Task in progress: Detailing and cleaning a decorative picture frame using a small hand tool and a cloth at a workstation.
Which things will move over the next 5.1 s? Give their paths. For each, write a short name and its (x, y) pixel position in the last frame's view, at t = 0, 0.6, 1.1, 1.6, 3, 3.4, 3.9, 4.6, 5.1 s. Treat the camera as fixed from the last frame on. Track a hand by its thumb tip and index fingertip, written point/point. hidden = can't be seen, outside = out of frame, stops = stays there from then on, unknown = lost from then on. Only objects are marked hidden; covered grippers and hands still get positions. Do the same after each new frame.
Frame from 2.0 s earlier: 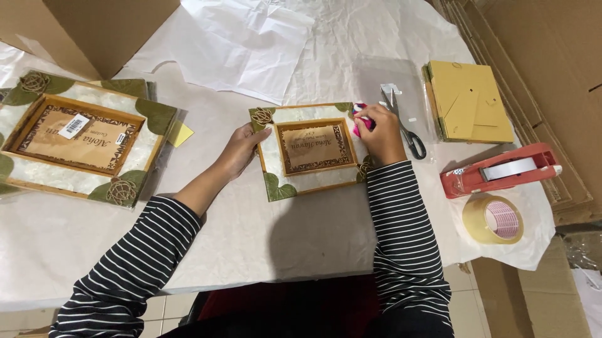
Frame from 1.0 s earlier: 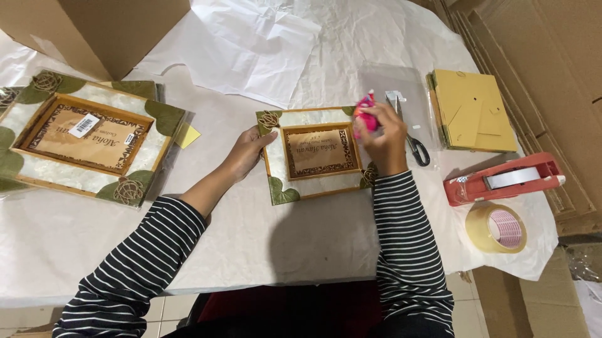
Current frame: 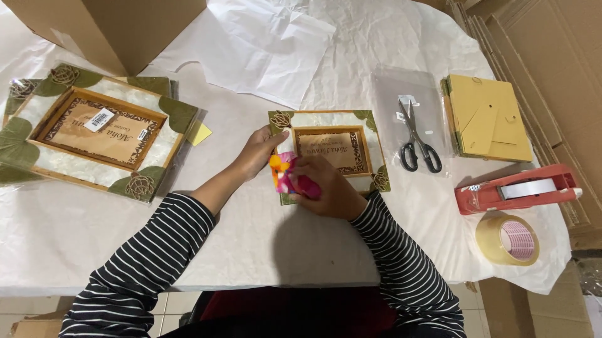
small picture frame with green leaf corners: (328, 155) (327, 154) (315, 148) (316, 148) (319, 149) stops
colorful floral cloth: (290, 176) (295, 186) (327, 176) (334, 146) (298, 162) (326, 163) (342, 139) (297, 141) (301, 163)
left hand: (291, 132)/(294, 129) (285, 128)/(288, 129) (272, 116)/(272, 118) (274, 120)/(274, 121) (279, 125)/(277, 118) (291, 137)/(275, 121) stops
right hand: (291, 198)/(292, 176) (305, 181)/(300, 172) (331, 167)/(334, 162) (333, 148)/(332, 143) (298, 172)/(296, 169) (329, 172)/(328, 169) (339, 143)/(338, 135) (289, 174)/(292, 137) (303, 172)/(302, 170)

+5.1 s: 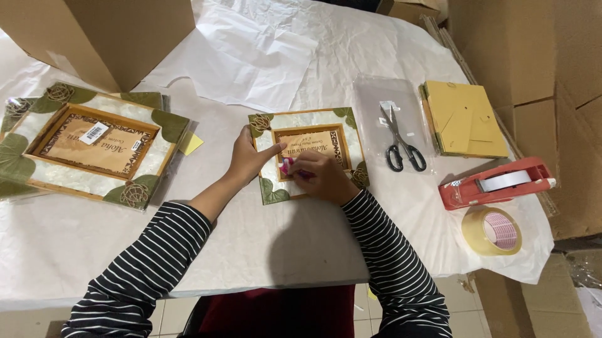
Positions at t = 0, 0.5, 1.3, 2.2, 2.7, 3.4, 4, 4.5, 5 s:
colorful floral cloth: (290, 167) (327, 137) (321, 160) (311, 143) (305, 142) (321, 164) (315, 146) (288, 159) (322, 166)
right hand: (292, 176)/(291, 174) (333, 146)/(327, 141) (323, 168)/(321, 163) (315, 157)/(307, 148) (308, 156)/(302, 144) (324, 167)/(325, 167) (312, 155)/(308, 141) (294, 173)/(283, 171) (325, 170)/(324, 171)

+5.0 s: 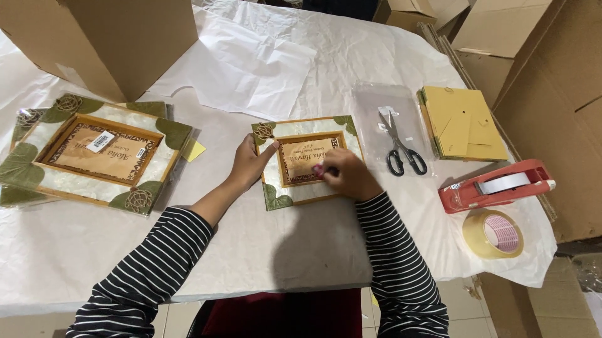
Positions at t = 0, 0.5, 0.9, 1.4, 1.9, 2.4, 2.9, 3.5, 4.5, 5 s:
colorful floral cloth: (322, 171) (335, 146) (343, 168) (309, 182) (324, 174) (330, 194) (296, 179) (359, 158) (356, 175) (361, 158)
left hand: (279, 142)/(270, 141) (279, 143)/(270, 142) (278, 142)/(270, 140) (278, 143)/(271, 141) (278, 142)/(271, 141) (279, 143)/(270, 141) (278, 144)/(271, 141) (279, 143)/(272, 141) (276, 142)/(270, 139) (259, 144)/(253, 114)
right hand: (325, 175)/(324, 176) (339, 154)/(334, 153) (340, 170)/(344, 172) (301, 184)/(302, 180) (314, 172)/(312, 166) (324, 184)/(320, 179) (296, 177)/(292, 180) (363, 146)/(355, 145) (345, 170)/(348, 164) (352, 155)/(360, 146)

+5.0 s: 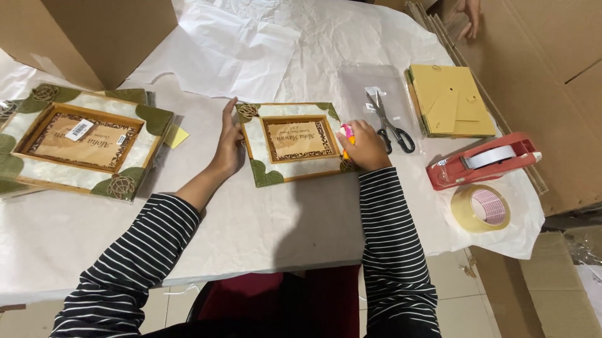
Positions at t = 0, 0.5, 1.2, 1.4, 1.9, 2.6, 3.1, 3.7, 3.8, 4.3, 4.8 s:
small picture frame with green leaf corners: (296, 141) (298, 142) (297, 146) (308, 141) (314, 127) (300, 129) (300, 127) (297, 127) stops
colorful floral cloth: (347, 139) (347, 140) (350, 140) (352, 126) (372, 145) (376, 108) (250, 113) (265, 147) (266, 137) (253, 183) (306, 122)
left hand: (242, 128)/(235, 98) (254, 144)/(252, 101) (257, 157)/(256, 120) (258, 144)/(244, 127) (270, 134)/(259, 135) (252, 126)/(246, 124) (241, 128)/(244, 122) (238, 127)/(242, 126) (240, 127)/(243, 126) (245, 125)/(242, 124) (254, 129)/(241, 125)
right hand: (337, 135)/(346, 127) (338, 134)/(342, 128) (337, 131)/(336, 125) (350, 122)/(348, 120) (406, 123)/(383, 119) (381, 120)/(427, 95) (253, 112)/(245, 101) (271, 137)/(279, 138) (274, 129)/(278, 128) (261, 148)/(256, 159) (321, 112)/(324, 111)

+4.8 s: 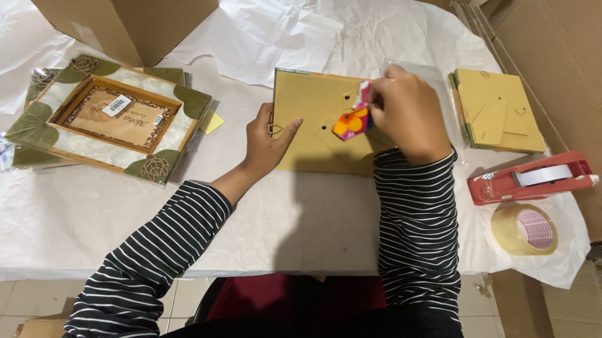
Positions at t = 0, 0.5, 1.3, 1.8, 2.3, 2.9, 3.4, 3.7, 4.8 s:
colorful floral cloth: (354, 116) (326, 122) (334, 118) (350, 136) (333, 148) (343, 142) (322, 158) (327, 141) (323, 164)
right hand: (372, 108)/(376, 106) (341, 111)/(343, 108) (348, 110)/(343, 95) (358, 126)/(356, 118) (339, 134)/(337, 130) (352, 128)/(350, 126) (327, 142)/(328, 138) (333, 128)/(333, 123) (331, 148)/(329, 149)

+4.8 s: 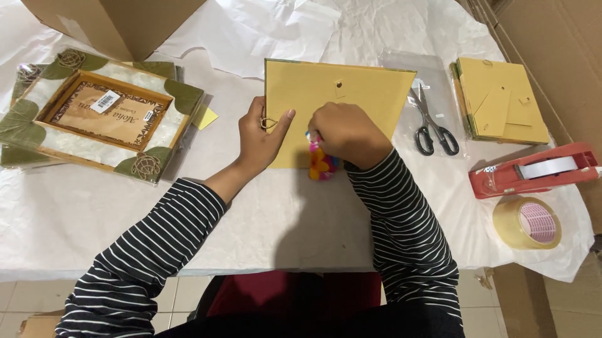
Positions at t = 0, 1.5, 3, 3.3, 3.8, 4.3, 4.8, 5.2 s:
colorful floral cloth: (320, 160) (366, 119) (378, 88) (334, 110) (342, 146) (355, 121) (360, 144) (347, 131)
left hand: (290, 112)/(276, 109) (281, 106)/(271, 110) (284, 105)/(265, 119) (283, 105)/(271, 113) stops
right hand: (327, 143)/(326, 144) (371, 102)/(371, 100) (389, 69)/(384, 67) (333, 98)/(327, 98) (345, 135)/(343, 134) (359, 105)/(356, 102) (368, 124)/(365, 126) (345, 118)/(341, 112)

